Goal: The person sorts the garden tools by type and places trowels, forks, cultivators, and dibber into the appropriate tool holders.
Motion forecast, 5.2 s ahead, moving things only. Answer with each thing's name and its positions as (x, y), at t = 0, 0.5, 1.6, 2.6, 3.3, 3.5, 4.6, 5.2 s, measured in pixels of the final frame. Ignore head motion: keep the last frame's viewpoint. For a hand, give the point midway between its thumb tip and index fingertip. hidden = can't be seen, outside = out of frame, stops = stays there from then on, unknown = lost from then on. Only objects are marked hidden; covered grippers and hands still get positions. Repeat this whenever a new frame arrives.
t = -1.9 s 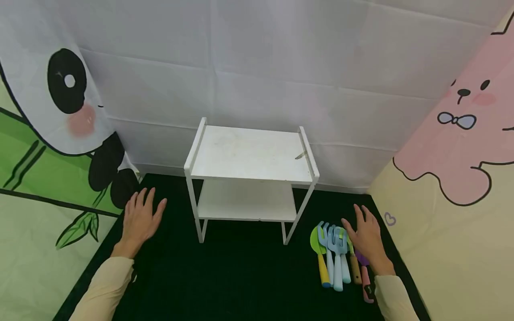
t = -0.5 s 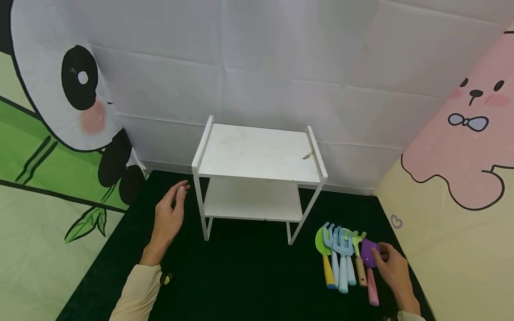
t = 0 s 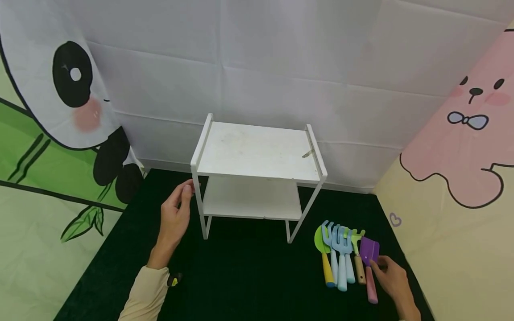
purple toy shovel with pink handle: (369, 267) (368, 267) (368, 267) (367, 263) (361, 256) (358, 254) (347, 246) (338, 245)
left hand: (186, 184) (196, 187) stops
right hand: (365, 259) (362, 269) (360, 271) (360, 268) (353, 260) (350, 258) (339, 255) (333, 253)

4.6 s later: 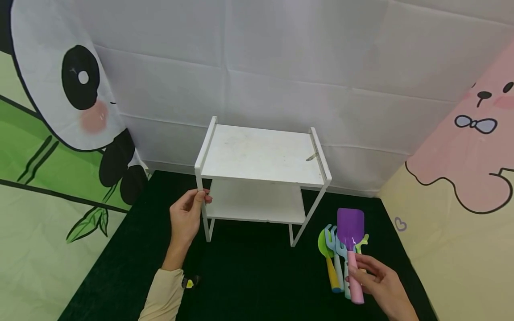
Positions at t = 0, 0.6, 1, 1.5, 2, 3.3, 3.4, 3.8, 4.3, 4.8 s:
purple toy shovel with pink handle: (351, 251) (343, 250) (335, 245) (325, 239) (314, 225) (287, 196) (286, 193) (278, 185) (264, 175) (257, 168)
right hand: (343, 260) (337, 258) (330, 253) (321, 248) (310, 235) (284, 206) (282, 204) (274, 195) (260, 182) (252, 174)

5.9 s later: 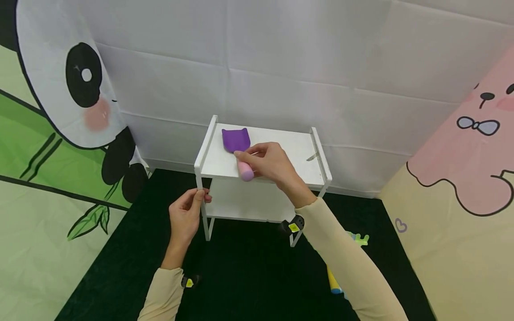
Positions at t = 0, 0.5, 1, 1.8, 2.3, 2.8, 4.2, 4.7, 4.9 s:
purple toy shovel with pink handle: (240, 152) (234, 146) stops
right hand: (232, 157) (227, 150) (225, 148) (238, 162) (254, 171) (267, 182) (301, 216) (310, 228) (313, 232)

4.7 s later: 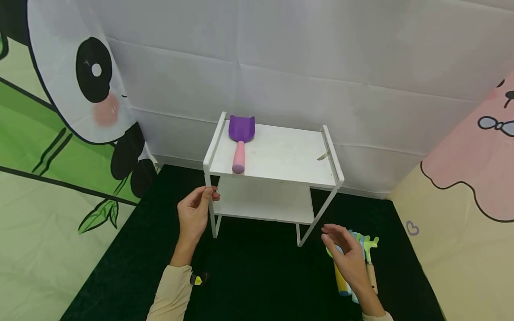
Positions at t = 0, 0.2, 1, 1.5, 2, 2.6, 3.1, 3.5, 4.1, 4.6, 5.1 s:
light blue toy garden fork: (358, 257) (358, 257) (358, 257) (358, 257) (358, 257) (358, 257) (358, 257) (351, 261) (349, 264) stops
right hand: (318, 230) (321, 234) (335, 251) (345, 267) (354, 276) (357, 283) (354, 288) (354, 284) (348, 285) stops

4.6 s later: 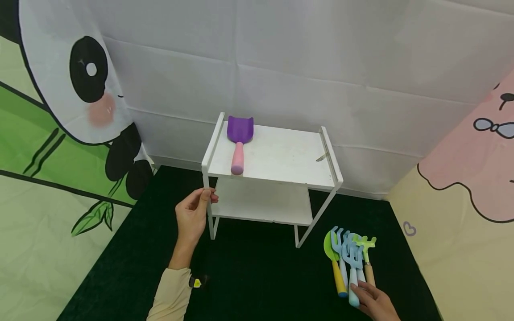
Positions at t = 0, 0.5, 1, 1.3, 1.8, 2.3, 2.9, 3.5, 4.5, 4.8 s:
light blue toy garden fork: (353, 270) (354, 269) (353, 268) (350, 267) (345, 265) (338, 265) (321, 260) (303, 252) (290, 228) (285, 222)
right hand: (345, 283) (346, 282) (344, 284) (341, 283) (336, 282) (329, 282) (312, 277) (297, 269) (284, 244) (278, 237)

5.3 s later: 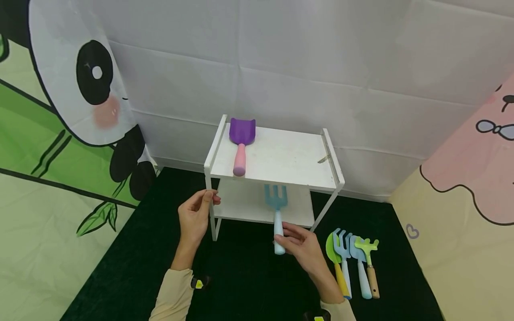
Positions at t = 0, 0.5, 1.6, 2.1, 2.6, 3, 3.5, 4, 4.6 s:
light blue toy garden fork: (278, 216) (270, 207) (249, 196) (245, 193) (240, 192) stops
right hand: (272, 229) (264, 220) (243, 204) (238, 200) (232, 198) (230, 196) (232, 197) (239, 201) (247, 208)

